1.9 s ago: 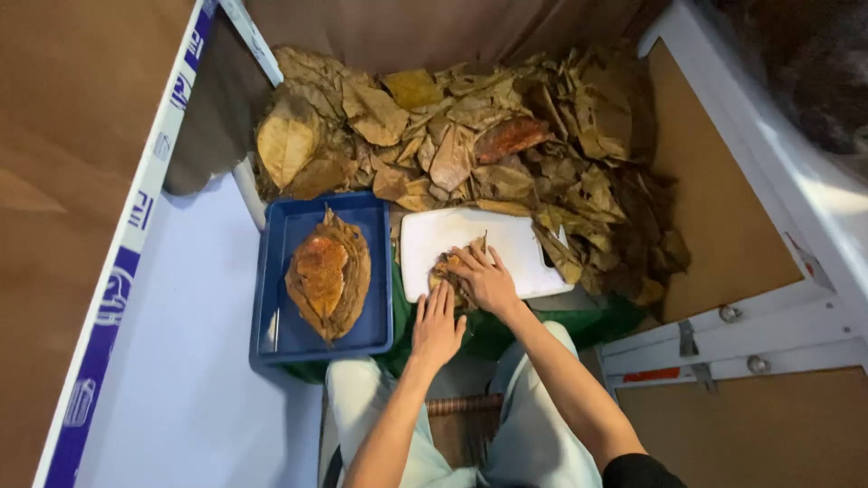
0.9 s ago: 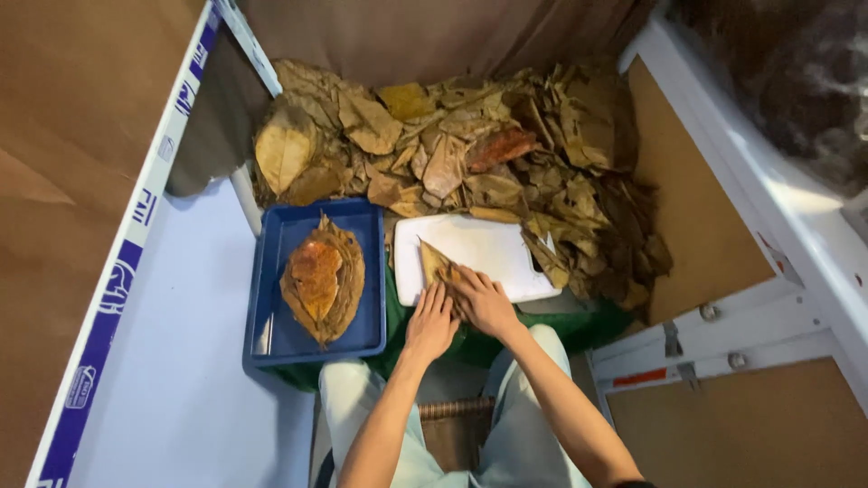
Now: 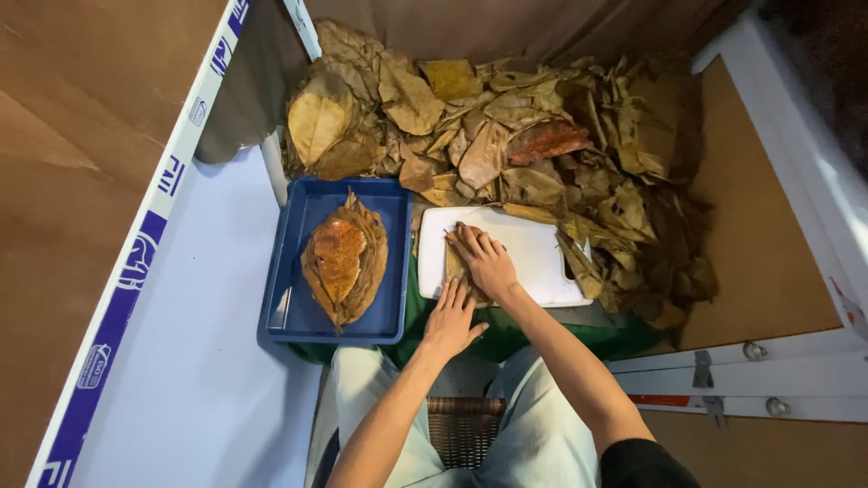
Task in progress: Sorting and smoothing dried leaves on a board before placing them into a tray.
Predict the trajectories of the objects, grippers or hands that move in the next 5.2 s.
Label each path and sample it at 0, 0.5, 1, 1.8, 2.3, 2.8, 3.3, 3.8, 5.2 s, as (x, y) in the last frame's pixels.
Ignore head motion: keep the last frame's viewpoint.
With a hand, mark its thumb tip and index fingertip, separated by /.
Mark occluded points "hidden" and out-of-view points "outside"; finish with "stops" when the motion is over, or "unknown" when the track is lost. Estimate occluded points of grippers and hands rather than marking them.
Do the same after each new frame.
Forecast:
crumpled brown-orange rag: (467, 244) (485, 278) (465, 255) (475, 270) (468, 254) (458, 225) (466, 259) (471, 269) (472, 261)
left hand: (490, 326)/(473, 298) (472, 313)/(469, 298) (481, 323)/(470, 303) (484, 319)/(472, 304) (488, 323)/(475, 300) (490, 323)/(478, 298) (482, 318)/(485, 303) (445, 260)/(459, 242) (469, 285)/(455, 240)
right hand: (466, 258)/(453, 239) (507, 284)/(498, 256) (463, 270)/(454, 252) (496, 259)/(487, 244) (471, 267)/(458, 250) (458, 228)/(451, 210) (474, 262)/(461, 240) (465, 266)/(459, 251) (473, 261)/(459, 249)

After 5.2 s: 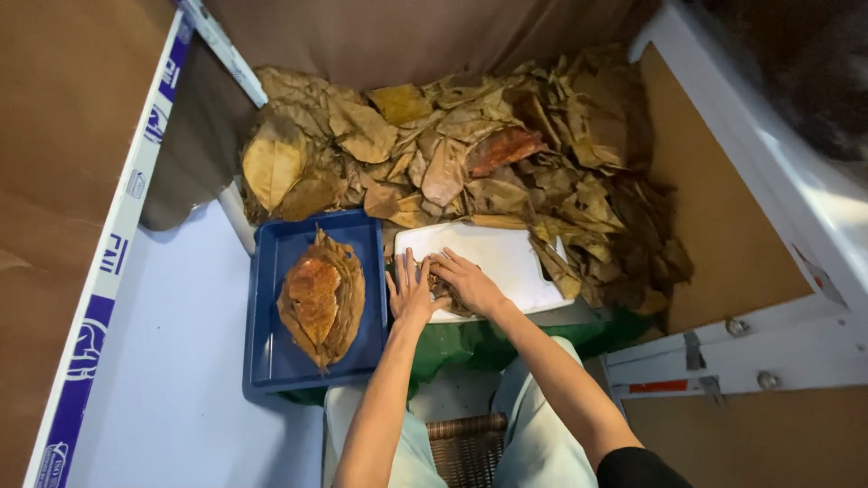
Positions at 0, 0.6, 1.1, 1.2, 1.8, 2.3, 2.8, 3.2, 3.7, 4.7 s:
crumpled brown-orange rag: (442, 279) (484, 288) (485, 279) (452, 301) (459, 277) (497, 266) (447, 292) (488, 259) (487, 289) (471, 243)
tan teardrop-shaped leaf: (446, 293) (450, 289) (460, 287) (474, 282) (446, 294) (458, 280) (476, 284) (469, 289) (466, 282) (461, 284)
left hand: (448, 301)/(427, 259) (452, 301)/(419, 259) (460, 315)/(450, 294) (462, 328)/(448, 313) (465, 328)/(443, 303) (452, 333)/(451, 314) (456, 339)/(450, 326) (451, 338)/(450, 309) (451, 325)/(455, 313) (464, 320)/(457, 301)
right hand: (443, 279)/(428, 269) (489, 283)/(476, 268) (498, 275)/(495, 265) (457, 298)/(451, 281) (463, 281)/(453, 263) (504, 262)/(496, 248) (454, 303)/(439, 286) (492, 278)/(477, 251) (501, 289)/(503, 268) (483, 251)/(471, 232)

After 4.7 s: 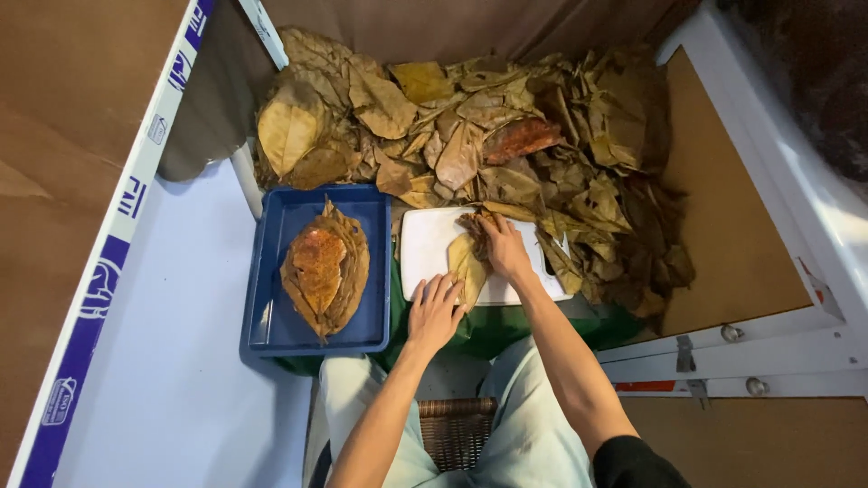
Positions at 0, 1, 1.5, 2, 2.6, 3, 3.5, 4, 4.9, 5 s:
crumpled brown-orange rag: (479, 228) (449, 278) (448, 224) (469, 264) (473, 248) (470, 217) (484, 260) (431, 263) (466, 237) (467, 259)
tan teardrop-shaped leaf: (467, 267) (464, 249) (456, 260) (464, 246) (461, 248) (460, 252) (455, 260) (459, 254) (445, 254) (451, 251)
left hand: (467, 303)/(461, 284) (461, 315)/(459, 308) (456, 313)/(463, 301) (461, 299)/(463, 279) (469, 294)/(456, 261) (470, 293)/(460, 261) (428, 300)/(431, 280) (443, 320)/(429, 291) (449, 312)/(445, 286) (447, 312)/(446, 279)
right hand: (490, 237)/(480, 217) (463, 284)/(445, 267) (453, 229)/(446, 213) (474, 267)/(468, 260) (483, 261)/(466, 243) (478, 227)/(463, 208) (496, 269)/(495, 246) (443, 276)/(421, 261) (480, 240)/(477, 217) (483, 258)/(485, 241)

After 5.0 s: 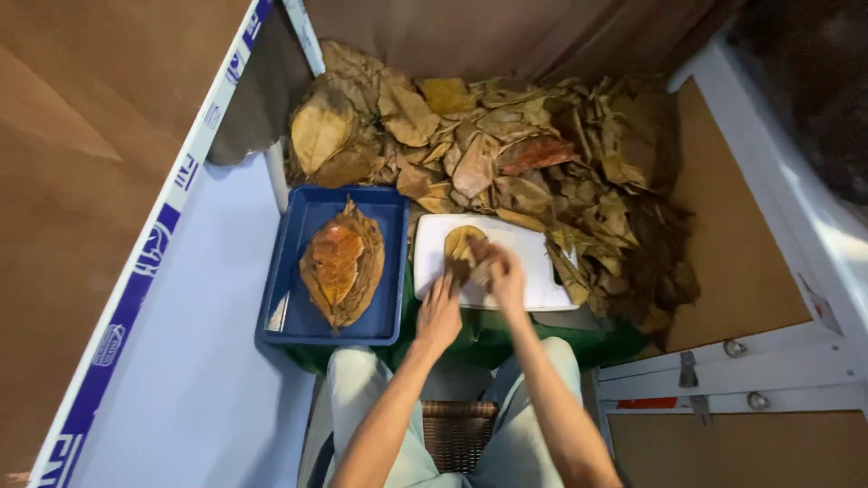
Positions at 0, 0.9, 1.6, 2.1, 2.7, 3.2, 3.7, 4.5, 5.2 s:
crumpled brown-orange rag: (477, 262) (474, 228) (444, 280) (456, 233) (526, 255) (532, 259) stops
tan teardrop-shaped leaf: (462, 252) (464, 256) (469, 250) (460, 261) (483, 254) (466, 266) (394, 264) (324, 258) (336, 266)
left hand: (455, 312)/(456, 279) (459, 305)/(461, 286) (474, 322)/(464, 309) (472, 310)/(467, 287) (477, 281)/(477, 279) (469, 287)/(462, 278) (379, 286)/(376, 287) (301, 264)/(283, 252) (339, 279)/(338, 250)
right hand: (493, 260)/(496, 245) (487, 237)/(474, 216) (463, 290)/(452, 274) (463, 237)/(458, 222) (516, 274)/(524, 247) (470, 278)/(473, 288) (416, 277)/(413, 279) (346, 252)/(360, 265) (354, 291)/(343, 270)

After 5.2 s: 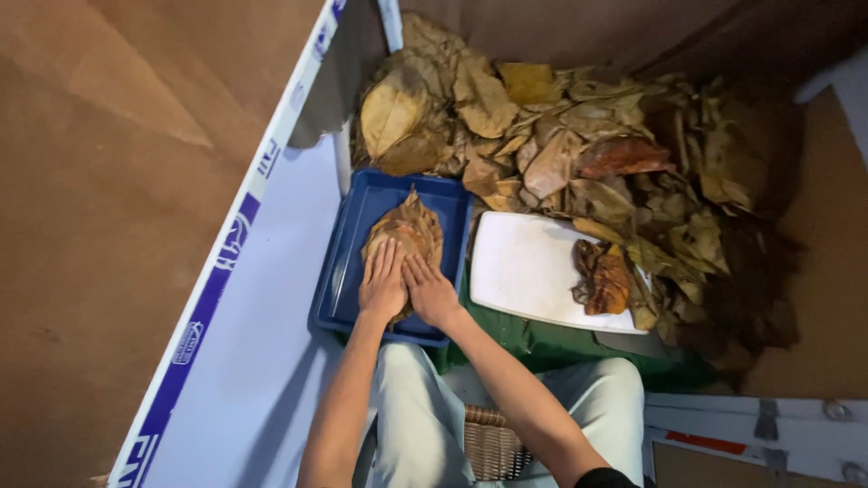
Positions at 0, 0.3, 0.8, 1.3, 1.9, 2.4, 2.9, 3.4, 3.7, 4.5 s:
dark brown leaf: (414, 152) (414, 152) (414, 152) (414, 152) (427, 149) (491, 200) (536, 269) (534, 242) (533, 246) (520, 245)
large yellow-olive veined leaf: (392, 111) (392, 111) (392, 111) (392, 111) (392, 111) (394, 165) (400, 158) stops
left hand: (399, 275)/(400, 244) (407, 257)/(402, 242) (420, 268)/(412, 243) (413, 196)/(406, 174) (406, 156)/(414, 154) (486, 198)/(472, 182) (533, 281)/(527, 271) (530, 258)/(520, 232) (541, 273)/(545, 259) (535, 269)/(529, 268)
right hand: (413, 290)/(403, 266) (410, 298)/(403, 281) (426, 340)/(403, 326) (472, 210)/(462, 198) (462, 184)/(460, 162) (505, 217)/(509, 195) (561, 279)/(563, 277) (557, 252)/(565, 248) (564, 255)/(558, 241) (533, 286)/(539, 272)

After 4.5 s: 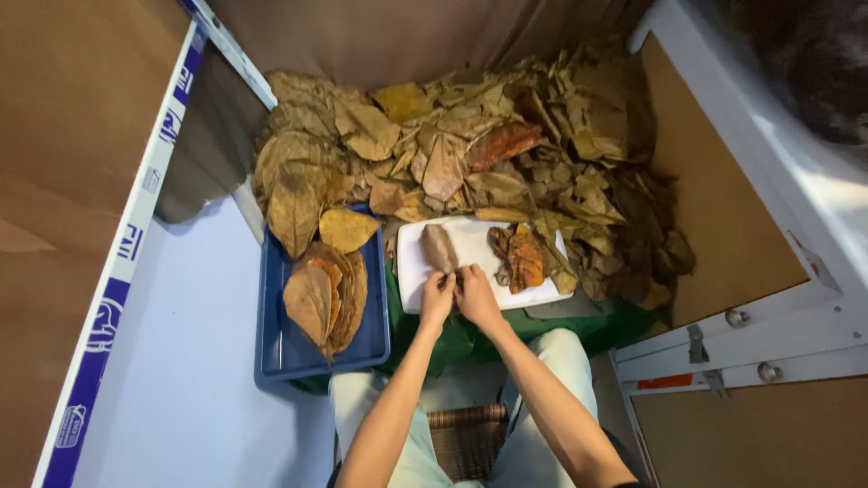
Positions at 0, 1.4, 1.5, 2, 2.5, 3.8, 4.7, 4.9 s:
crumpled brown-orange rag: (518, 256) (518, 256) (518, 256) (518, 256) (518, 256) (444, 260) (438, 282) (431, 274)
dark brown leaf: (441, 253) (451, 279) (451, 276) (446, 272) (450, 270) (442, 279) (453, 268) (452, 267)
left hand: (452, 273)/(450, 272) (439, 271)/(437, 267) (440, 269)/(437, 265) (426, 269)/(424, 261) (447, 295)/(454, 282) (450, 311)/(450, 290) (446, 326)/(446, 310) (448, 324)/(447, 307)
right hand: (453, 289)/(456, 275) (460, 268)/(466, 264) (462, 266)/(467, 262) (463, 265)/(471, 259) (470, 274)/(462, 258) (456, 272)/(441, 255) (451, 299)/(426, 280) (441, 288)/(424, 271)

